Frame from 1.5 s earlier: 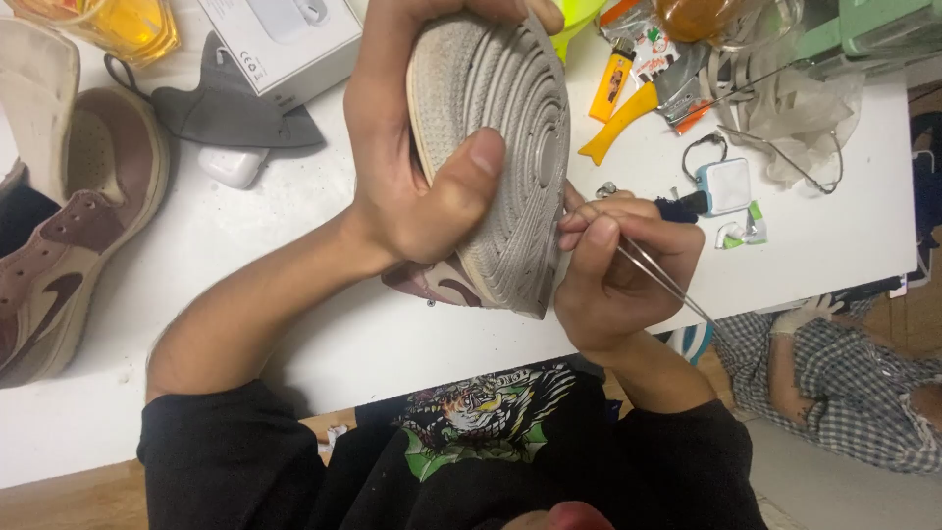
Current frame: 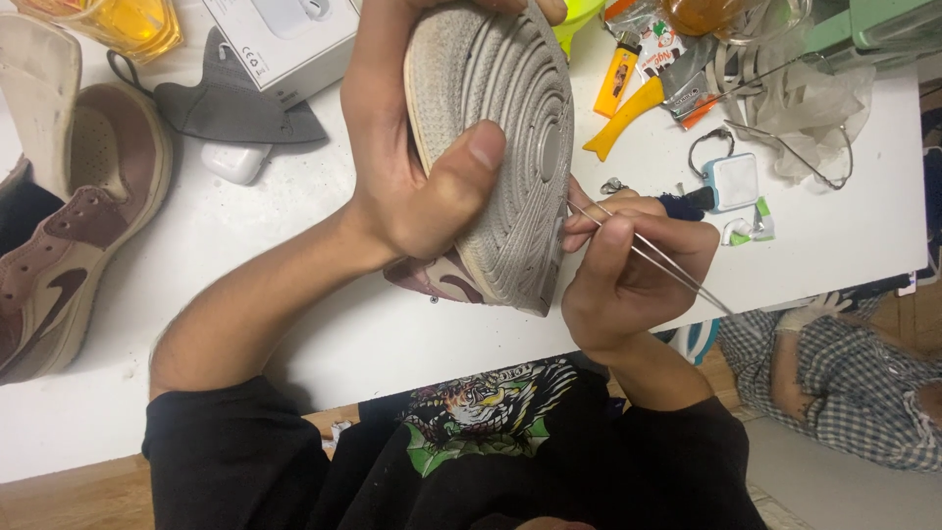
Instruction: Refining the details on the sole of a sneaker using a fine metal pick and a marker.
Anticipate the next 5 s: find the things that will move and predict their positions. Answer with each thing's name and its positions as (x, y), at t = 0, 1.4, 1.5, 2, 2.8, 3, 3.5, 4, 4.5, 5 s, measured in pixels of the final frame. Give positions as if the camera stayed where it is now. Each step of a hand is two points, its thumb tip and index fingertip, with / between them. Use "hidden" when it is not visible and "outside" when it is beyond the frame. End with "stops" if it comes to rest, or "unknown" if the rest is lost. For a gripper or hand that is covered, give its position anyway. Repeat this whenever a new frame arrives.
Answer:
metal tweezers: (652, 258) (654, 257) (653, 256) (656, 252) (652, 279) (648, 287) (645, 287) (656, 289) (658, 289) (665, 277)
left hand: (484, 129)/(502, 6) (480, 117)/outside (479, 115)/outside (484, 117)/outside (478, 120)/outside (485, 124)/(494, 5) (485, 131)/(495, 9) (487, 141)/(502, 16) (492, 152)/(505, 24) (499, 155)/(508, 24)
right hand: (623, 222)/(632, 224) (622, 217)/(630, 221) (621, 217)/(628, 221) (622, 211)/(634, 217) (616, 241)/(619, 238) (615, 245)/(614, 236) (607, 245)/(594, 239) (615, 249)/(604, 267) (623, 257)/(622, 261) (630, 247)/(629, 261)

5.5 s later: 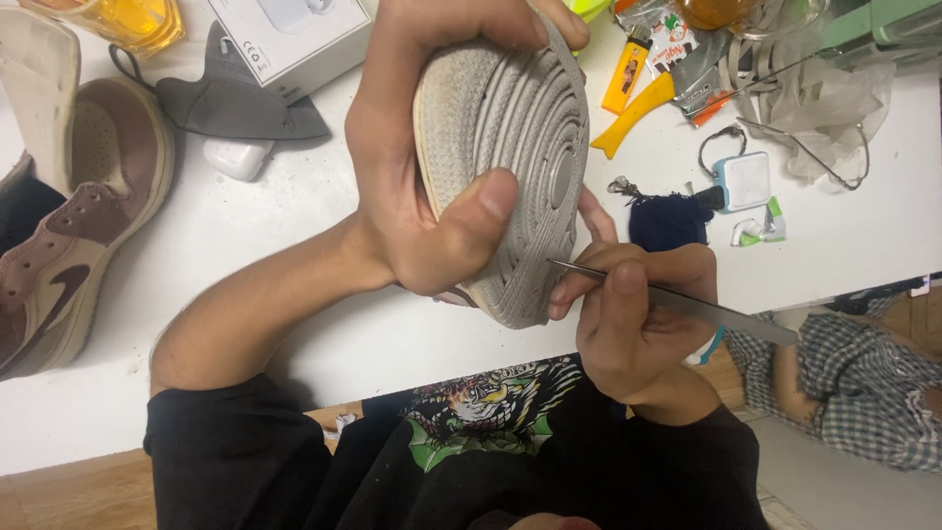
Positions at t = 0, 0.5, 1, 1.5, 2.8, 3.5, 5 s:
cream and mauve sneaker: (500, 188) (502, 185) (442, 149) (323, 266) (320, 301) (353, 317) (343, 336)
metal tweezers: (673, 299) (680, 293) (747, 295) (769, 293) hidden hidden (592, 309)
left hand: (498, 179)/(516, 41) (494, 173)/(512, 41) (316, 66)/outside (144, 360)/(74, 282) (211, 463)/(124, 389) (273, 459)/(180, 445) (257, 408)/(176, 345)
right hand: (628, 265)/(629, 274) (640, 261)/(640, 279) (723, 260)/(709, 279) (726, 243)/(730, 254) outside outside (596, 336)/(571, 282)

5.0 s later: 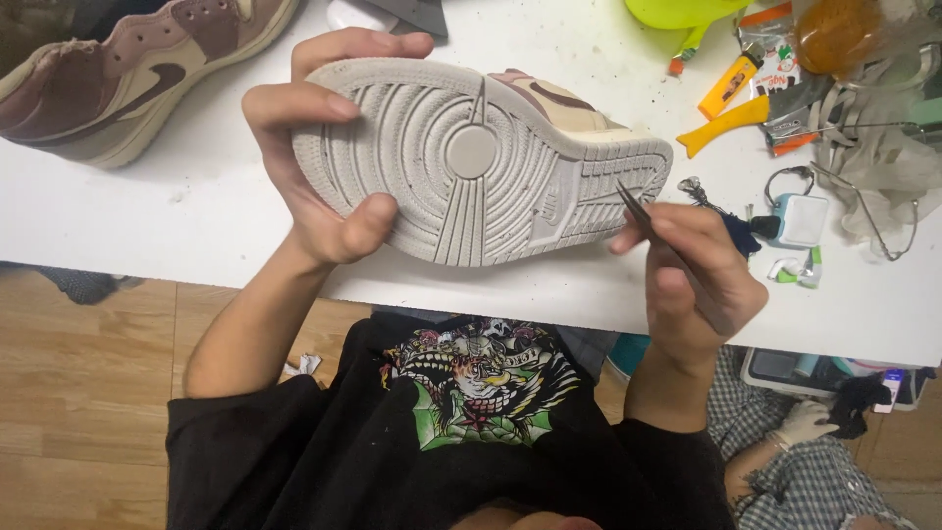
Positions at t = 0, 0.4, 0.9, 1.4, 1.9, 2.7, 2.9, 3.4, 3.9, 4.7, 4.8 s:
cream and mauve sneaker: (486, 165) (501, 156) (496, 188) (513, 165) (531, 179) (561, 165) (551, 173) (535, 176) (555, 170) (574, 162) (574, 165)
metal tweezers: (670, 253) (658, 211) (669, 207) (666, 188) (660, 239) (642, 238) (647, 242) (598, 255) (634, 251) (615, 277) (610, 290)
left hand: (385, 203)/(345, 111) (379, 271)/outside (483, 185)/(525, 92) (487, 194)/(487, 128) (499, 192)/(494, 147) (507, 212)/(555, 103) (497, 224)/(570, 128) (485, 228)/(553, 166) (500, 234)/(572, 170) (523, 218)/(598, 172) (516, 217)/(601, 185)
right hand: (667, 276)/(656, 226) (665, 240)/(643, 172) (643, 192)/(645, 170) (643, 173)/(654, 167) (609, 206)/(615, 196) (599, 200)/(621, 193) (592, 202)/(611, 195) (560, 224)/(571, 218) (585, 220)/(593, 220) (583, 241)/(589, 238) (579, 255)/(583, 253)

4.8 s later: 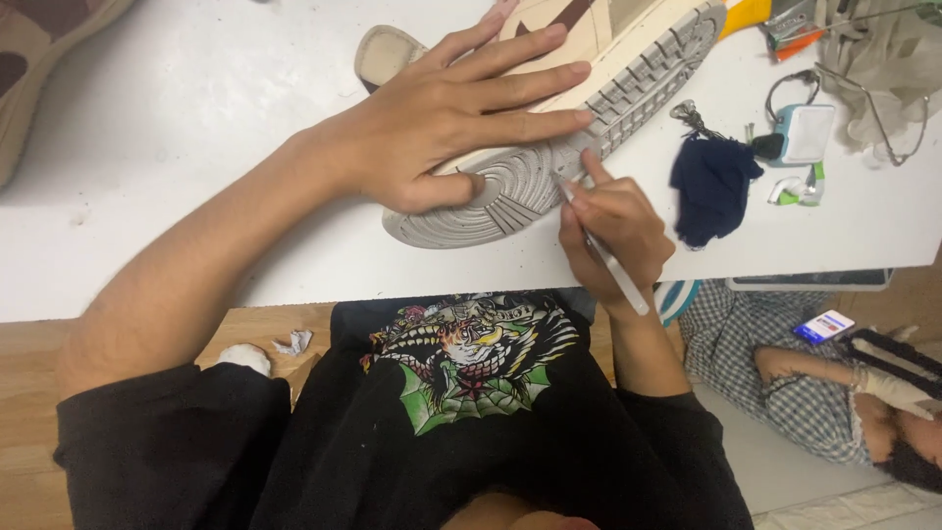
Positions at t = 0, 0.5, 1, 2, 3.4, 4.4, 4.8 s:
cream and mauve sneaker: (548, 103) (559, 96) (555, 108) (557, 111) (578, 103) (581, 78) (562, 100)
metal tweezers: (601, 244) (596, 245) (583, 271) (587, 249) (620, 209) hidden hidden
navy blue cloth: (712, 187) (712, 187) (712, 187) (712, 187) (732, 179) (678, 215) (678, 215)
left hand: (484, 177)/(582, 124) (497, 183)/(580, 128) (505, 180)/(583, 121) (505, 183)/(582, 125) (513, 192)/(581, 129) (522, 195)/(586, 126) (515, 189)/(583, 122)
right hand: (563, 208)/(567, 207) (563, 207)/(575, 221) (562, 219)/(568, 234) (564, 216)/(575, 224) (686, 179)/(710, 164) (745, 165)/(762, 154) (757, 196)/(751, 202)

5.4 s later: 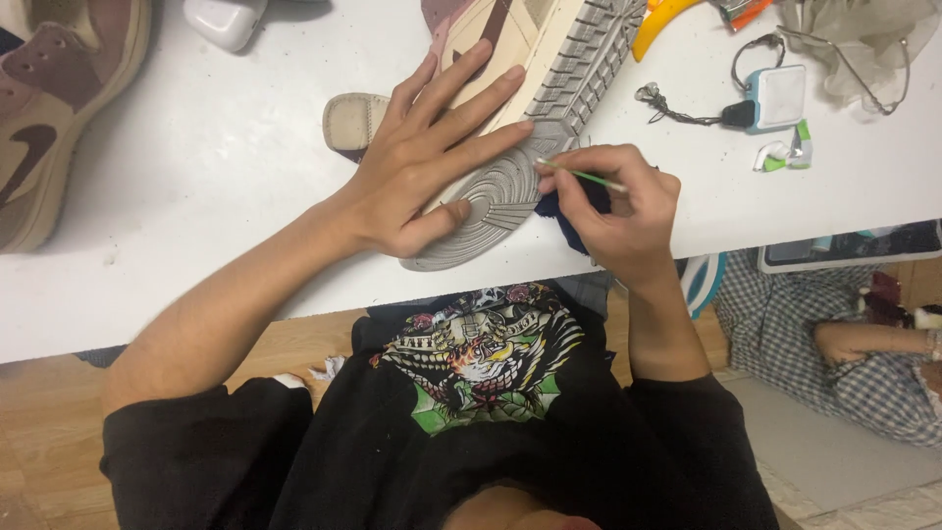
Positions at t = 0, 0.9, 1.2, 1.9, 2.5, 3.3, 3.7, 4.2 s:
green cotton swab: (584, 175) (529, 165) (531, 165) (541, 172) (547, 182) (559, 200) (555, 208) (564, 204)
right hand: (553, 171)/(562, 167) (521, 154)/(526, 167) (524, 156)/(526, 177) (531, 166)/(536, 186) (535, 176)/(538, 188) (536, 193)/(546, 211) stops

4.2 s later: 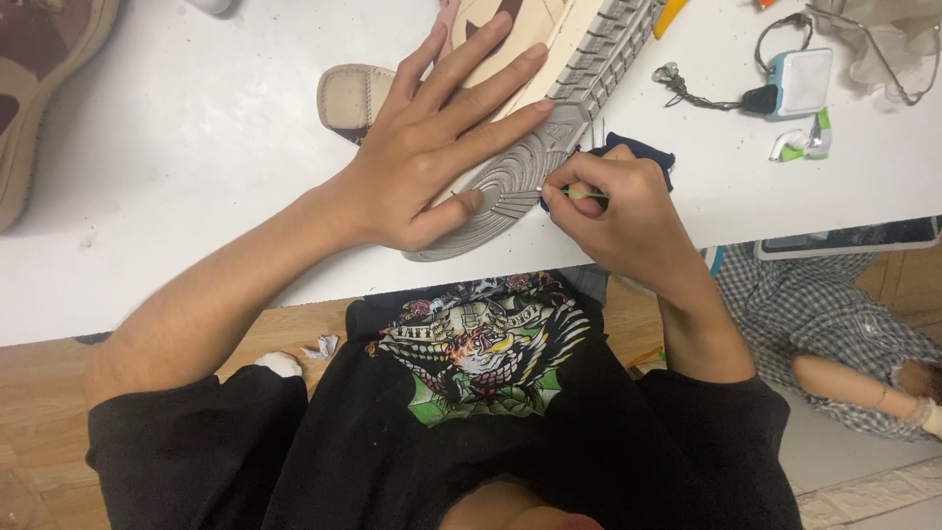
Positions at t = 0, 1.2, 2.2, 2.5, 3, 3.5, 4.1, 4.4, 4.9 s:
navy blue cloth: (636, 159) (636, 159) (636, 159) (636, 159) (636, 159) (636, 159) (636, 159) (619, 194) (762, 165)
green cotton swab: (577, 193) (587, 200) (561, 159) hidden hidden hidden hidden (720, 124) hidden
left hand: (488, 189)/(554, 112) (486, 186)/(550, 113) (489, 199)/(543, 101) stops
right hand: (548, 188)/(557, 201) (555, 187)/(556, 203) (552, 140)/(562, 156) (551, 127)/(554, 148) (542, 125)/(545, 142) (544, 137)/(547, 144) (673, 173)/(708, 144) (653, 210)/(641, 198) (714, 208)/(725, 186)

